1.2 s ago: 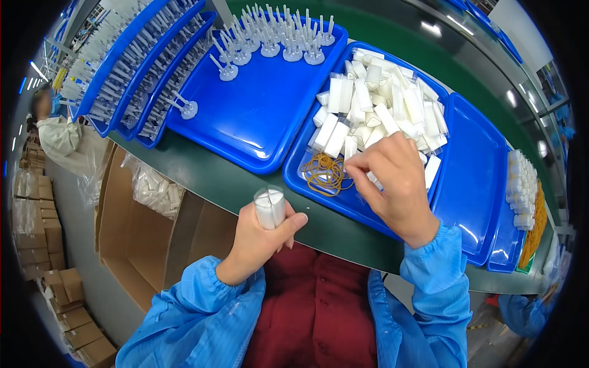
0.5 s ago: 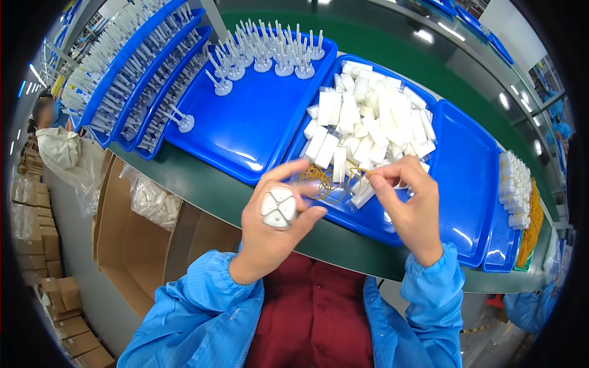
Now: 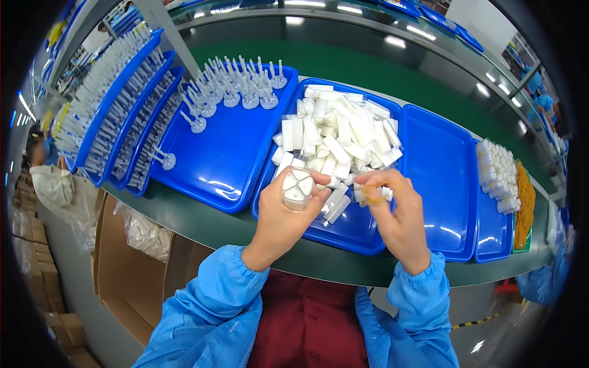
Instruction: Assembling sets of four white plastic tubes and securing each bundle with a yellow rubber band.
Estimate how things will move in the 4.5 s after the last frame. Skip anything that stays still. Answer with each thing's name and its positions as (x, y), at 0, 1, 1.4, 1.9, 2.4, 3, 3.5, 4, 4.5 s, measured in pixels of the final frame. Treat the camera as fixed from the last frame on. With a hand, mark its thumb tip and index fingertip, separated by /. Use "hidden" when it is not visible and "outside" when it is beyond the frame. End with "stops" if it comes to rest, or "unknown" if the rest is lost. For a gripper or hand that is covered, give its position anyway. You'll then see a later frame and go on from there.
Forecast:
bundle of four white tubes: (297, 187) (336, 234) (340, 274) (310, 232) (339, 239) (324, 257) (478, 214) (501, 201) hidden
yellow rubber band: (372, 195) (380, 198) (384, 199) (297, 247) (324, 243) (322, 258) (475, 212) hidden hidden
clear plastic pronged base: (167, 160) (167, 160) (167, 160) (167, 160) (167, 160) (167, 160) (165, 163) (164, 166) (229, 168)
left hand: (326, 193)/(317, 196) (341, 250)/(336, 232) (364, 277)/(372, 261) (342, 268)/(344, 218) (352, 246)/(331, 172) (308, 199)/(350, 207) (165, 158)/(160, 150) (161, 166)/(161, 154) (227, 180)/(222, 168)
right hand: (366, 192)/(371, 193) (347, 247)/(356, 210) (397, 177)/(405, 143) (345, 288)/(353, 265) (334, 268)/(347, 203) (317, 272)/(327, 240) (476, 224)/(497, 207) (500, 198)/(508, 196) (378, 211)/(377, 196)

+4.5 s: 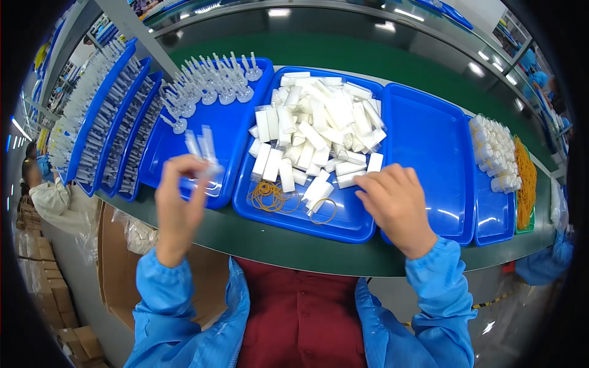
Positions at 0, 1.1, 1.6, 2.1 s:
clear plastic pronged base: (206, 164) (324, 249) (285, 225) (304, 243)
white plastic tube: (351, 179) (361, 217) (299, 202) (319, 220)
white plastic tube: (320, 197) (320, 197) (332, 211) (368, 196)
left hand: (206, 176)/(200, 165) (319, 258)/(319, 244) (288, 235)/(278, 224) (304, 254)/(311, 235)
right hand: (365, 196)/(362, 181) (368, 207)/(367, 177) (348, 206)/(336, 194) (373, 215)/(369, 172)

